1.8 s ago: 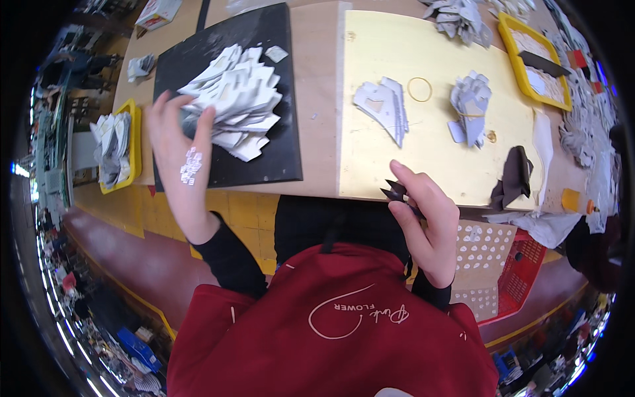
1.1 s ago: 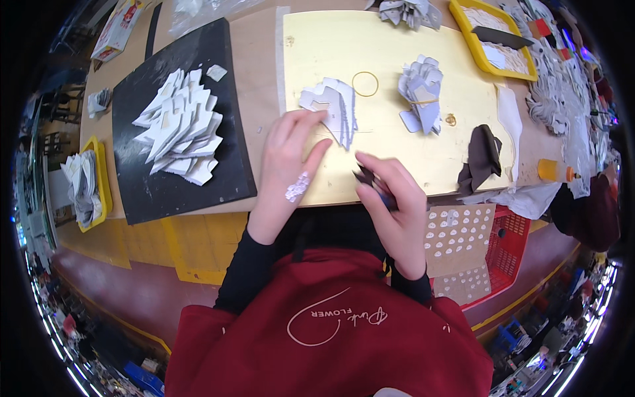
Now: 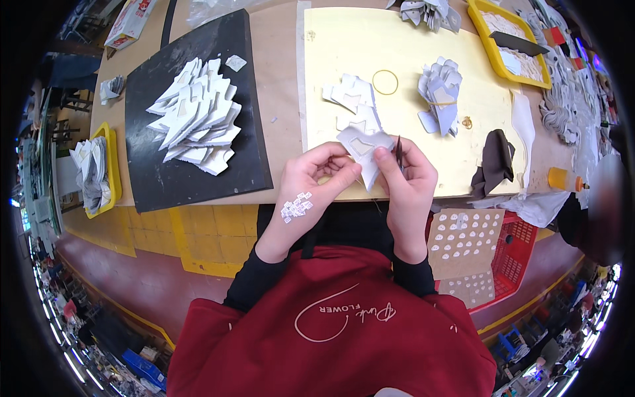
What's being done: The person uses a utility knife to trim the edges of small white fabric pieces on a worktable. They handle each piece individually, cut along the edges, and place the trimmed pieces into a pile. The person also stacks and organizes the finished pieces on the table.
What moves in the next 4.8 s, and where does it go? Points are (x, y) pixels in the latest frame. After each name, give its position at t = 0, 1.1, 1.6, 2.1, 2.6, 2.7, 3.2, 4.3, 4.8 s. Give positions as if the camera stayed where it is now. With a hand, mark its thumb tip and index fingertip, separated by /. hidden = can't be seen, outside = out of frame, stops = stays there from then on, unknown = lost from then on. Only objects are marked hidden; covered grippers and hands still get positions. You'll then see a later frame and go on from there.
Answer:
thread snips: (400, 158) (357, 156) (356, 157) (414, 148) (390, 143) (390, 140) (386, 140) (392, 161) (356, 171)
white fabric piece: (365, 151) (339, 142) (337, 143) (377, 135) (370, 134) (370, 134) (367, 133) (350, 156) (325, 159)
left hand: (357, 167)/(353, 160) (326, 144)/(321, 138) (320, 144)/(317, 140) (375, 135)/(373, 121) (365, 120)/(361, 115) (365, 119)/(361, 115) (365, 119)/(362, 116) (337, 177)/(328, 167) (317, 162)/(312, 159)
right hand: (377, 149)/(375, 142) (352, 157)/(354, 143) (351, 157)/(353, 148) (399, 142)/(408, 126) (382, 142)/(385, 130) (380, 139)/(384, 130) (376, 138)/(380, 131) (366, 152)/(368, 146) (342, 170)/(337, 145)

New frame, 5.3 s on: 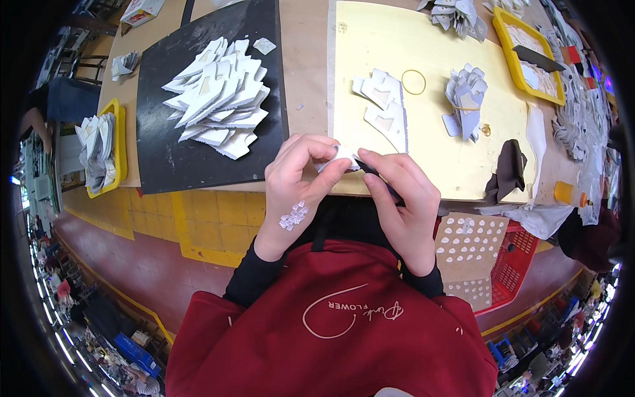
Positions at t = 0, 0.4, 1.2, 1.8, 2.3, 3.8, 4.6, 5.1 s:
thread snips: (379, 179) (374, 179) (390, 179) (433, 147) (441, 150) stops
white fabric piece: (344, 161) (343, 163) (350, 151) (262, 99) (219, 84) stops
left hand: (346, 163)/(330, 156) (348, 167)/(330, 161) (349, 154)/(339, 149) (231, 108)/(224, 107) (339, 134)/(337, 109) (331, 114)/(328, 101) (329, 113)/(326, 101) (321, 112)/(324, 102)
right hand: (368, 177)/(363, 151) (367, 180)/(360, 155) (384, 181)/(372, 157) (424, 157)/(429, 134) (357, 191)/(356, 156) (315, 180)/(316, 169) (552, 232)/(555, 228) (521, 203)/(521, 200)

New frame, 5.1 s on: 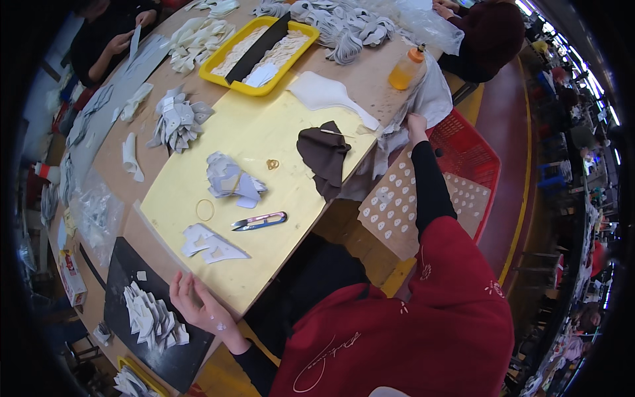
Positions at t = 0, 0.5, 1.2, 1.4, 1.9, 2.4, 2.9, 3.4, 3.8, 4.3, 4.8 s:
thread snips: (260, 221) (260, 221) (260, 221) (260, 221) (257, 221) (253, 246) (228, 274) (225, 293) (227, 299) (240, 291) (234, 318)
white fabric piece: (223, 251) (223, 251) (223, 251) (223, 251) (220, 248) (230, 273) (232, 284) (225, 298) (225, 301) (218, 280) (188, 283)
left hand: (194, 282)/(189, 276) (198, 283)/(191, 277) (207, 265)/(205, 263) (210, 263)/(209, 264) (220, 252)/(202, 258) (223, 276)/(214, 267) (239, 292)/(230, 297) (228, 298)/(225, 308) (230, 299)/(224, 310) (228, 294)/(222, 305) (192, 299)/(187, 303)
right hand: (405, 114)/(403, 111) (396, 111)/(399, 109) (413, 104)/(414, 108) (432, 102)/(432, 101) (274, 212)/(266, 201) (258, 252)/(253, 232) (232, 277)/(241, 282) (241, 289)/(215, 275) (241, 295)/(220, 289) (242, 276)/(230, 276) (258, 319)/(232, 325)

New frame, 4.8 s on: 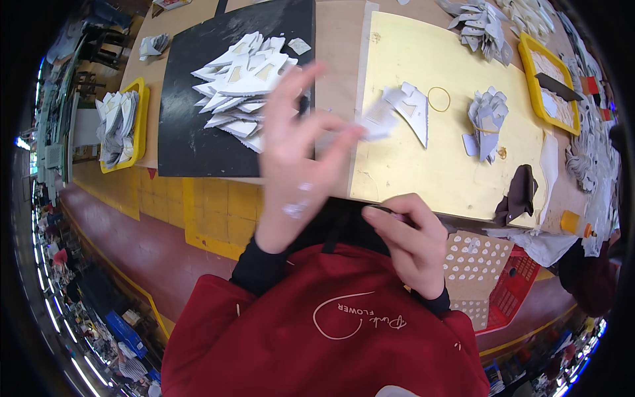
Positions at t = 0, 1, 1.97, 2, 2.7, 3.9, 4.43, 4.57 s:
thread snips: (389, 211) (439, 179) (428, 186) (426, 186) (417, 187) (412, 194) (382, 198) (369, 197)
white fabric piece: (375, 121) (251, 78) stops
white fabric piece: (413, 107) (407, 158) (398, 163) (397, 163) (382, 159) (389, 162) (381, 127) (381, 119)
left hand: (351, 134)/(341, 130) (380, 152)/(386, 147) (396, 190)/(390, 185) (394, 190)/(387, 184) (386, 173)/(375, 168) (386, 177)/(376, 174) (389, 151)/(379, 154) (391, 149)/(379, 148)
right hand: (376, 227)/(363, 207) (415, 174)/(428, 149) (407, 177)/(405, 187) (405, 177)/(402, 187) (396, 186)/(404, 154) (410, 180)/(398, 159) (368, 213)/(362, 193) (363, 214)/(352, 195)

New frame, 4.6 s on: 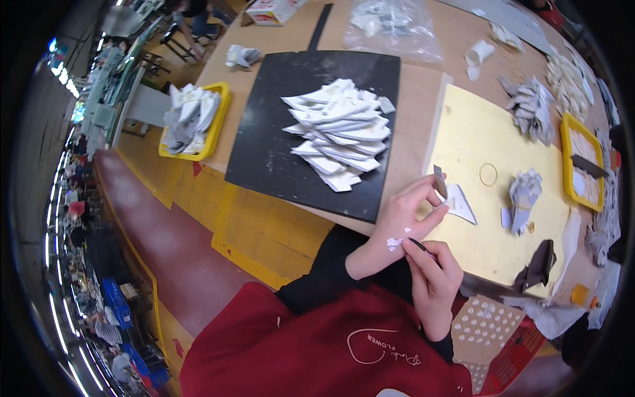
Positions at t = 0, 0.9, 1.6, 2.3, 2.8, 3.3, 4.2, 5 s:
thread snips: (422, 248) (474, 266) (493, 258) (447, 244) (443, 242) (441, 241) (423, 240) (464, 217)
white fabric piece: (440, 185) (346, 121) stops
white fabric piece: (459, 204) (454, 202) (473, 239) (437, 219) (431, 219) (434, 219) (443, 197) (445, 190)
left hand: (441, 211)/(432, 209) (441, 203)/(439, 184) (454, 260)/(452, 252) (432, 228)/(425, 227) (432, 234)/(423, 230) (434, 233)/(427, 229) (430, 206)/(423, 203) (427, 201)/(422, 195)
right hand: (408, 262)/(405, 244) (460, 265)/(475, 242) (476, 242)/(471, 247) (438, 244)/(455, 213) (435, 243)/(447, 216) (439, 245)/(440, 222) (413, 251)/(411, 233) (413, 238)/(422, 229)

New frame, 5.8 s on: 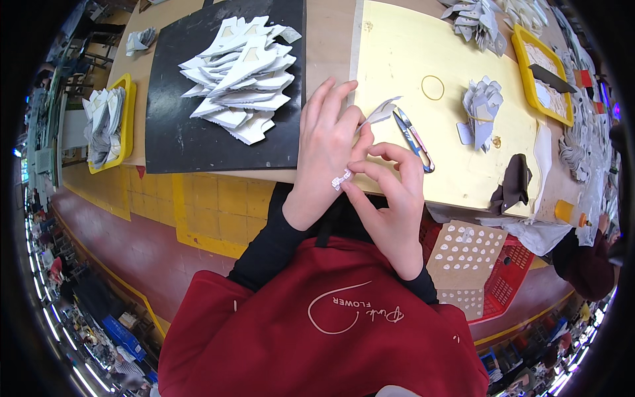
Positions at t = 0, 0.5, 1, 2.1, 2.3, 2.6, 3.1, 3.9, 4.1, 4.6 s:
white fabric piece: (381, 111) (382, 110) (382, 110) (380, 109) (377, 109) (379, 110) (361, 120) (358, 114) (368, 114) (376, 111)
left hand: (362, 127)/(354, 124) (362, 126)/(354, 124) (362, 126)/(354, 123) (364, 124)/(356, 121) (362, 123)/(353, 121) (362, 126)/(354, 123) (343, 125)/(336, 124) (359, 112)/(351, 99) (365, 116)/(355, 103) (370, 117)/(363, 111)
right hand: (350, 183)/(356, 171) (355, 180)/(362, 172) (343, 185)/(348, 173) (350, 194)/(355, 187) (348, 188)/(353, 182) (349, 197)/(356, 192) (541, 231)/(540, 227) (529, 214)/(528, 213) (539, 221)/(537, 223) (558, 251)/(567, 247)

